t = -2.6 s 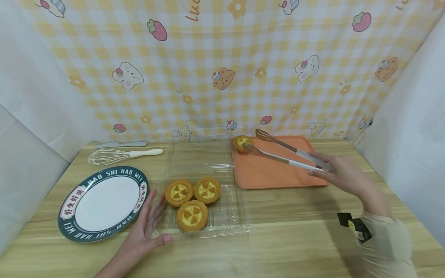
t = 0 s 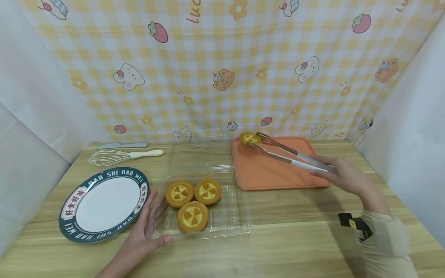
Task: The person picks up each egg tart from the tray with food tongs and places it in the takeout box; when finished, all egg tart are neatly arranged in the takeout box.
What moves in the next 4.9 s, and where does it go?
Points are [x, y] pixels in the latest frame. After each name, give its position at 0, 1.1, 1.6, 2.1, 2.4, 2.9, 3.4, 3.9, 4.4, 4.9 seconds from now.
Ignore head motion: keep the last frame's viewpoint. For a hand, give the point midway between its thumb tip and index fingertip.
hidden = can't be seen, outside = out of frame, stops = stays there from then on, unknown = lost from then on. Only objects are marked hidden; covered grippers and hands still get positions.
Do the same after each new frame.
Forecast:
yellow egg tart: [250, 139] [234, 155] [227, 167] [225, 180] [222, 187] [220, 199] [219, 205] [223, 211] stops
metal food tongs: [291, 156] [293, 168] [291, 177] [290, 185] [287, 192] [285, 199] [285, 205] [285, 207] [284, 205] [277, 207]
right hand: [309, 165] [315, 174] [313, 181] [312, 189] [309, 194] [306, 203] [306, 208] [304, 210] [302, 208] [295, 208]

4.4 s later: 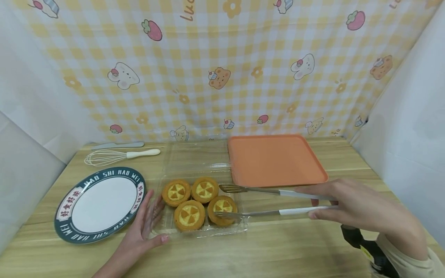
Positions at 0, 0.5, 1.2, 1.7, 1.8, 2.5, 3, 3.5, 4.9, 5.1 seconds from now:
metal food tongs: [280, 202] [274, 204] [329, 152] [360, 163] [361, 164] [356, 173] stops
right hand: [297, 205] [291, 205] [353, 164] [378, 178] [379, 179] [372, 183] [369, 188] [367, 174] unknown

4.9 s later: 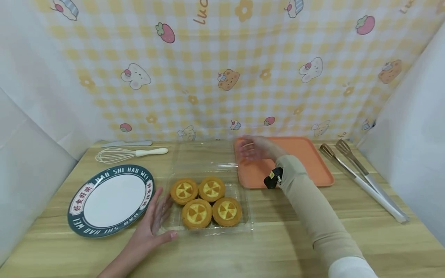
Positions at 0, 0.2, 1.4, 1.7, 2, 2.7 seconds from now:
clear plastic hinged takeout box: [207, 186] [207, 186] [207, 183] [207, 184] [207, 189] [206, 200]
left hand: [164, 211] [164, 211] [165, 210] [163, 208] [141, 199] [141, 208]

